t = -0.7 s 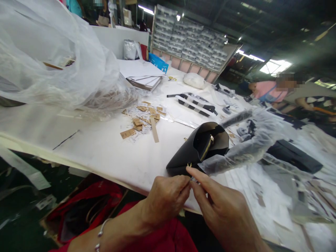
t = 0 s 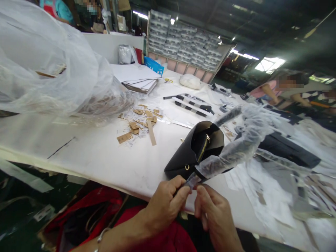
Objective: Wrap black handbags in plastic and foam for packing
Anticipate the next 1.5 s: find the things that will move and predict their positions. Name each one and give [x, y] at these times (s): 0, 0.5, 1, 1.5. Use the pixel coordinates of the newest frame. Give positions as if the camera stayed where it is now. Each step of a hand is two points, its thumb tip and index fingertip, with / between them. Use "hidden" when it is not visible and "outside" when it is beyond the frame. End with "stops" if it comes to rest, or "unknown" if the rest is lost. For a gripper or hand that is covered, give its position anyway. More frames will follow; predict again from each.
black handbag with plastic-wrapped handle: [193, 154] [201, 161] [217, 164] [202, 170]
left hand: [188, 184]/[186, 198] [201, 228]/[206, 225] [205, 239]/[191, 237] [198, 184]/[203, 173]
right hand: [196, 187]/[192, 199] [217, 193]/[230, 181] [241, 184]/[238, 177] [233, 161]/[237, 152]

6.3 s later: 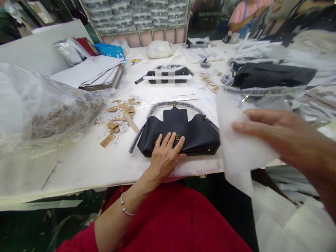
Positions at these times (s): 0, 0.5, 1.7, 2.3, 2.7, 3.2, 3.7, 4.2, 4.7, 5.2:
white foam sheet: [244, 147] [197, 133] [178, 129] [180, 131] [178, 130] [179, 132] [181, 131] [181, 132] [177, 128] [177, 132]
left hand: [183, 153]/[184, 138] [182, 152]/[181, 142] [154, 145]/[158, 145] [171, 148]/[169, 145] [165, 148]/[169, 145] [177, 159]/[180, 145] [176, 154]/[181, 146] [178, 155]/[181, 143] [175, 153]/[181, 144] [174, 153]/[177, 149]
right hand: [238, 135]/[241, 142] [189, 161]/[176, 146] [180, 157]/[170, 141] [182, 156]/[175, 136] [181, 162]/[175, 135] [187, 153]/[177, 138] [190, 153]/[177, 138] [184, 157]/[178, 139] [180, 135]/[177, 137] [181, 139]/[180, 141]

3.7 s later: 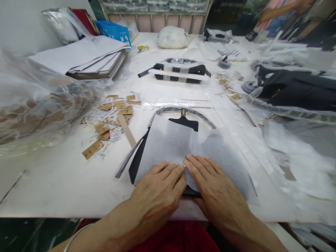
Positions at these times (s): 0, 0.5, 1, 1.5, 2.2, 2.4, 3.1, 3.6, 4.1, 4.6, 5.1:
white foam sheet: [189, 154] [190, 155] [186, 154] [184, 156] [186, 155] [185, 155] [186, 156] [186, 156] [185, 159] [187, 160] [185, 158]
left hand: [180, 190]/[187, 179] [181, 190]/[188, 174] [179, 189]/[189, 179] [177, 188]/[183, 183] [176, 189]/[184, 179] [174, 185]/[185, 177] [177, 189]/[184, 183] [174, 187]/[183, 179] [165, 202]/[169, 179] [189, 196]/[189, 181] [192, 199]/[187, 181]
right hand: [198, 188]/[183, 163] [188, 190]/[184, 164] [190, 166]/[184, 165] [189, 168]/[187, 169] [189, 168]/[187, 171] [189, 169]/[189, 172] [187, 167]/[185, 175] [185, 169]/[185, 170] [185, 177]/[183, 174] [191, 178]/[185, 177] [189, 175]/[184, 180]

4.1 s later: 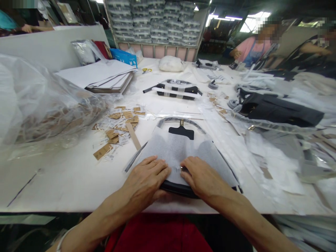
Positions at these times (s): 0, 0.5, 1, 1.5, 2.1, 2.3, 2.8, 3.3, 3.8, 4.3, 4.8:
left hand: [167, 194]/[170, 173] [186, 187]/[186, 174] [189, 189]/[185, 175] [187, 198]/[187, 172] [188, 200]/[187, 171] [182, 183]/[189, 170] [179, 178]/[187, 170] [178, 176]/[186, 168] [177, 180]/[187, 169] [188, 186]/[187, 167] [187, 183]/[189, 167]
right hand: [183, 172]/[181, 171] [188, 172]/[183, 172] [187, 170]/[183, 175] [190, 174]/[187, 166] [189, 175]/[185, 168] [188, 192]/[186, 167] [200, 180]/[187, 169] [197, 173]/[188, 167] [195, 187]/[188, 171] [190, 193]/[186, 174] [229, 177]/[222, 173]

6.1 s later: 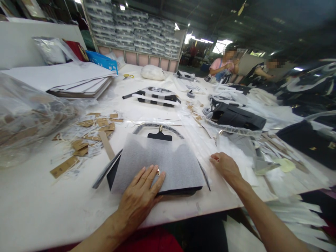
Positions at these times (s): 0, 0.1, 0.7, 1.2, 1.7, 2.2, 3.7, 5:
white foam sheet: [158, 165] [158, 165] [158, 165] [158, 165] [158, 165] [158, 165] [158, 165] [164, 169]
thin translucent wrapping strip: [208, 146] [208, 146] [208, 147] [184, 153] [205, 145] [204, 146] hidden hidden
left hand: [161, 190]/[164, 174] [161, 190]/[165, 174] [161, 189]/[165, 174] [163, 192]/[165, 174] [162, 189]/[166, 174] [162, 189]/[166, 173] [154, 172]/[159, 174] [161, 168]/[160, 163]
right hand: [212, 158]/[211, 159] [213, 158]/[212, 160] [212, 156]/[218, 161] [178, 172]/[182, 175] [212, 159]/[213, 156] [218, 156]/[217, 160] [157, 169]/[155, 174] [163, 135]/[165, 131]

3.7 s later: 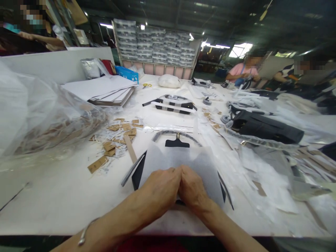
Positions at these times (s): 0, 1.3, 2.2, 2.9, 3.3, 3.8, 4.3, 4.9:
black handbag with plastic-wrapped handle: [176, 172] [178, 172] [178, 175] [175, 174] [175, 174] [171, 179] stops
white foam sheet: [180, 168] [184, 177] [185, 184] stops
left hand: [175, 178]/[179, 181] [180, 176]/[179, 170] [178, 167]/[171, 156] [178, 167]/[171, 159] [178, 167]/[169, 158] [175, 170]/[167, 163] [163, 163]/[165, 160] [160, 159]/[166, 157]
right hand: [176, 176]/[174, 180] [181, 142]/[183, 138] [173, 148]/[178, 154] [174, 146]/[180, 135] [177, 145]/[180, 145] [179, 175]/[172, 174] [179, 185]/[174, 188] [175, 191]/[170, 189]

